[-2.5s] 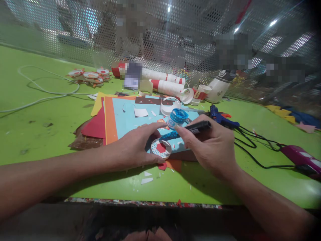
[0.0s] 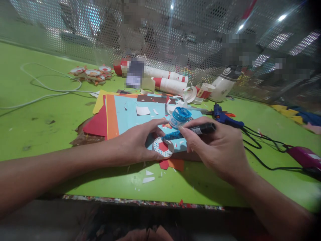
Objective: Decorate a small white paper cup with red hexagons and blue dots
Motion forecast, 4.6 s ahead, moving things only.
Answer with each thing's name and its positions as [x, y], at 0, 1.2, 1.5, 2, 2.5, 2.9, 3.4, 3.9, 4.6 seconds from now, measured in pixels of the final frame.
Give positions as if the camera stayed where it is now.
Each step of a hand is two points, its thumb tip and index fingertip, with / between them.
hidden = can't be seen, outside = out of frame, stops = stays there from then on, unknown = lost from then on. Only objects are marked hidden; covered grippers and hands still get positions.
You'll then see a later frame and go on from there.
black marker with blue paint-covered tip: [189, 133] [188, 131] [187, 132] [186, 133] [198, 128] [189, 131] stops
right hand: [181, 129]/[182, 131] [182, 127]/[183, 132] [180, 128]/[182, 132] [179, 129]/[181, 133] [188, 122]/[190, 130] [183, 126]/[185, 133] [180, 127]/[183, 132] [184, 125]/[186, 132] [184, 125]/[187, 137]

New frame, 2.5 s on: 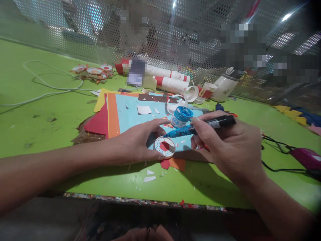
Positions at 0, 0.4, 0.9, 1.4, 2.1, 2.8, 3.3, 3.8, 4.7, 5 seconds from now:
black marker with blue paint-covered tip: [200, 127] [190, 130] [189, 130] [190, 129] [191, 130] [190, 129] [196, 129] [190, 131] stops
right hand: [190, 121]/[192, 130] [185, 125]/[187, 132] [182, 126]/[184, 131] [185, 124]/[188, 131] [186, 124]/[189, 137] [182, 124]/[189, 138] [190, 122]/[195, 134] [184, 125]/[188, 135] [179, 126]/[184, 135] [181, 126]/[186, 136]

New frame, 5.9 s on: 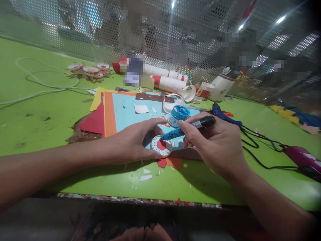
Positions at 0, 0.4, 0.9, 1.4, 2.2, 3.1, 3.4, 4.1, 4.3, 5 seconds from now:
black marker with blue paint-covered tip: [188, 129] [186, 130] [209, 120] [216, 117] [248, 87] [198, 103] [210, 96] [213, 101] [217, 101] [220, 109]
left hand: [166, 154]/[170, 124] [167, 155]/[170, 124] [166, 155]/[168, 122] [164, 156]/[165, 119] [162, 158]/[166, 122] stops
right hand: [181, 123]/[186, 134] [178, 126]/[183, 132] [200, 110]/[201, 124] [215, 105]/[212, 112] [274, 70]/[248, 84] [193, 101]/[191, 107] [211, 91]/[207, 99] [214, 94]/[215, 106] [219, 97]/[218, 99] [223, 112]/[217, 109]

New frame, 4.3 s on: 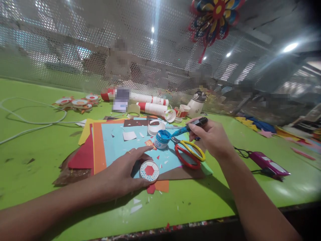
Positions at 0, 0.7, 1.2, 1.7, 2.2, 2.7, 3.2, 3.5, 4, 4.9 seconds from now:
black marker with blue paint-covered tip: [188, 128] [191, 134] [192, 135] [195, 128] [178, 141] [171, 149] [169, 152] [167, 154] stops
right hand: [188, 125]/[189, 126] [193, 136]/[189, 135] [192, 136]/[188, 134] [194, 118]/[196, 126] [179, 130]/[180, 135] [172, 143]/[171, 145] [166, 147]/[166, 150] [164, 150]/[164, 152] [162, 152]/[163, 153] [162, 152]/[162, 153]

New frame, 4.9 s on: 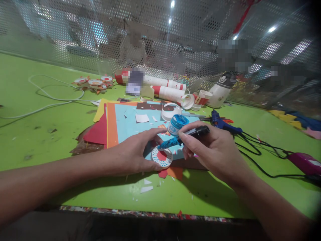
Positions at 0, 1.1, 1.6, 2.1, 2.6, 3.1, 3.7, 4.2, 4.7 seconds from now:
black marker with blue paint-covered tip: [183, 138] [186, 137] [185, 138] [184, 140] [189, 138] [186, 139] [186, 139] [190, 138] [187, 139]
right hand: [179, 134]/[179, 136] [181, 134]/[182, 138] [180, 135]/[181, 137] [179, 138]/[179, 140] [183, 133]/[186, 138] [181, 136]/[182, 138] [180, 135]/[183, 140] [182, 133]/[187, 143] [179, 136]/[183, 140]

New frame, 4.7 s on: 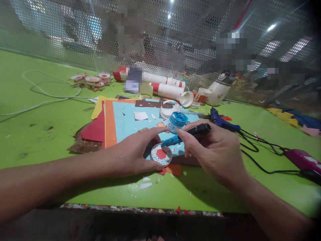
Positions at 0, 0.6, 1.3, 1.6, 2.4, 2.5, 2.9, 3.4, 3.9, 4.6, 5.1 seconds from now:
black marker with blue paint-covered tip: [186, 136] [188, 136] [186, 137] [188, 136] [186, 136] [186, 136] [196, 130] [187, 136] [185, 137] [189, 134] [184, 137]
right hand: [178, 133]/[182, 137] [180, 132]/[185, 138] [180, 132]/[184, 139] [181, 130]/[186, 141] [179, 131]/[184, 142] [179, 130]/[185, 143] [188, 122]/[192, 135] [181, 128]/[186, 140] [178, 131]/[183, 141] [182, 127]/[187, 138] [177, 131]/[182, 140]

